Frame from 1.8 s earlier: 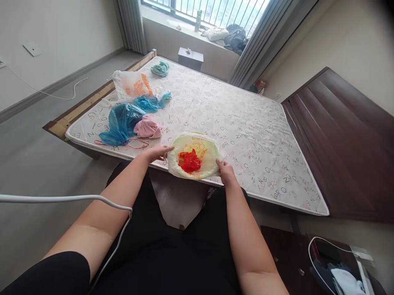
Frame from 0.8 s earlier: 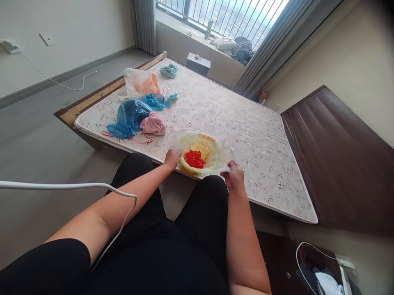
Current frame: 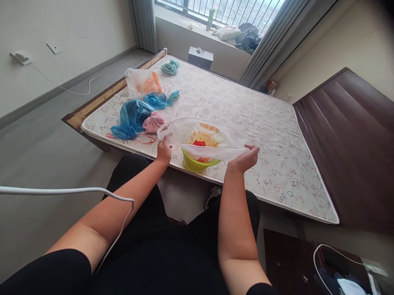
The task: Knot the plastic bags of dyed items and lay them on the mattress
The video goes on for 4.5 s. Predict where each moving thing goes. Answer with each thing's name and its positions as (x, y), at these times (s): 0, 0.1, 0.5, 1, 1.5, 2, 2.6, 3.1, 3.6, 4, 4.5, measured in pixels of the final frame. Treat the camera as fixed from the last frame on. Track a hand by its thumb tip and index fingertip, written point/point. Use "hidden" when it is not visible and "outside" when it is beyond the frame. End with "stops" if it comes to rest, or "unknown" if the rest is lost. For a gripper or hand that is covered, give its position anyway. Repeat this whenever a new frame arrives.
translucent white plastic bag holding a red dyed item: (202, 143) (203, 145) (208, 147) (206, 156) (211, 153) (212, 155) (206, 161) (207, 156) (205, 157) stops
left hand: (166, 136)/(169, 135) (163, 136)/(167, 136) (184, 128)/(189, 125) (207, 157)/(208, 156) (212, 150)/(208, 132) (216, 148)/(217, 139) (213, 145)/(213, 149) (210, 139)/(206, 148) (209, 140)/(210, 144) (208, 138)/(207, 143) (206, 140)/(204, 145)
right hand: (256, 146)/(241, 145) (254, 148)/(240, 146) (243, 137)/(235, 138) (209, 142)/(212, 143) (218, 137)/(218, 140) (227, 134)/(226, 137) (207, 145)/(201, 137) (212, 144)/(208, 140) (213, 142)/(211, 146) (214, 141)/(212, 143) (207, 145)/(206, 148)

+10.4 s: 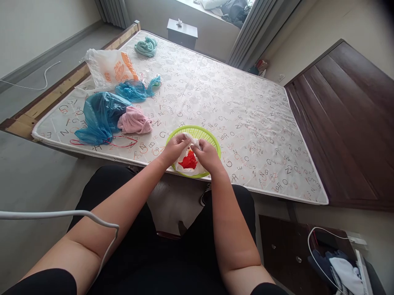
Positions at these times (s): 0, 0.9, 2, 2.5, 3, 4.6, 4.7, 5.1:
translucent white plastic bag holding a red dyed item: (189, 159) (216, 154) (225, 71) (147, 123) (151, 129) (160, 133) (161, 131) (165, 129)
lime green plastic basket: (193, 148) (193, 148) (189, 154) (185, 155) (181, 157) (211, 166) stops
left hand: (192, 139)/(192, 141) (190, 140)/(190, 141) (176, 145)/(170, 133) unknown
right hand: (191, 145)/(197, 150) (267, 140)/(263, 149) (313, 39)/(286, 33) (162, 137)/(164, 138) (182, 149)/(181, 143) (162, 173)/(162, 161) (161, 170)/(163, 156) (167, 154)/(166, 150)

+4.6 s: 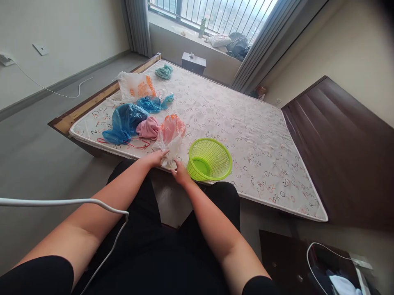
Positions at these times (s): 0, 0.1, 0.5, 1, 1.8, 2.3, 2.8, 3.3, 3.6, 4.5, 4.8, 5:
translucent white plastic bag holding a red dyed item: (172, 138) (173, 136) (177, 135) (175, 140) (174, 142) (173, 143) (171, 142) (171, 143) (172, 143) (177, 144) stops
left hand: (161, 165)/(169, 151) (165, 166)/(172, 152) (172, 152)/(174, 151) (176, 149)/(173, 152) (180, 153)/(176, 153) (181, 150)/(176, 152) (177, 147)/(177, 148) (179, 150)/(179, 152) (180, 151)/(180, 150) (180, 149)/(177, 153) (179, 147)/(174, 151) (178, 144)/(173, 148)
right hand: (171, 171)/(172, 161) (170, 169)/(173, 157) (177, 154)/(177, 151) (184, 148)/(185, 149) (188, 148)/(190, 149) (188, 148)/(189, 149) (179, 154)/(180, 155) (176, 157)/(177, 158) (176, 156)/(178, 151) (178, 152)/(179, 153) (179, 152)/(184, 151) (176, 154)/(181, 149)

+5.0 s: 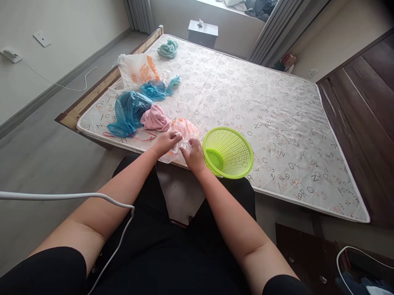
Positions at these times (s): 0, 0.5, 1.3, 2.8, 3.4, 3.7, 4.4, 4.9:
left hand: (183, 137)/(179, 141) (182, 141)/(179, 138) (177, 126)/(180, 137) (190, 144)/(191, 145) (190, 146)/(188, 148) (191, 147)/(189, 149) (189, 145)/(187, 145) (191, 151)/(192, 149)
right hand: (182, 148)/(188, 142) (192, 147)/(190, 140) (187, 142)/(185, 146) (191, 142)/(190, 140) (193, 142)/(192, 135) (194, 142)/(193, 141) (185, 147)/(190, 149) (188, 150)/(186, 147)

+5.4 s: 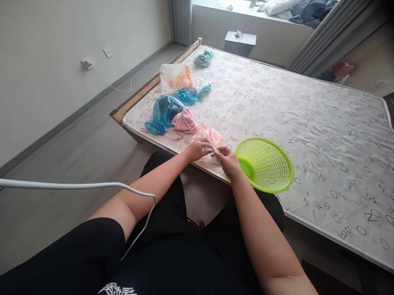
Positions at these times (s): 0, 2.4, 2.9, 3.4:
translucent white plastic bag holding a red dyed item: (208, 141) (217, 131) (217, 131) hidden
bundled pink cloth: (185, 121) hidden (186, 111) (267, 117)
right hand: (215, 151)/(217, 150) (208, 183)/(206, 179) (206, 183)/(205, 180) (211, 188)/(211, 185)

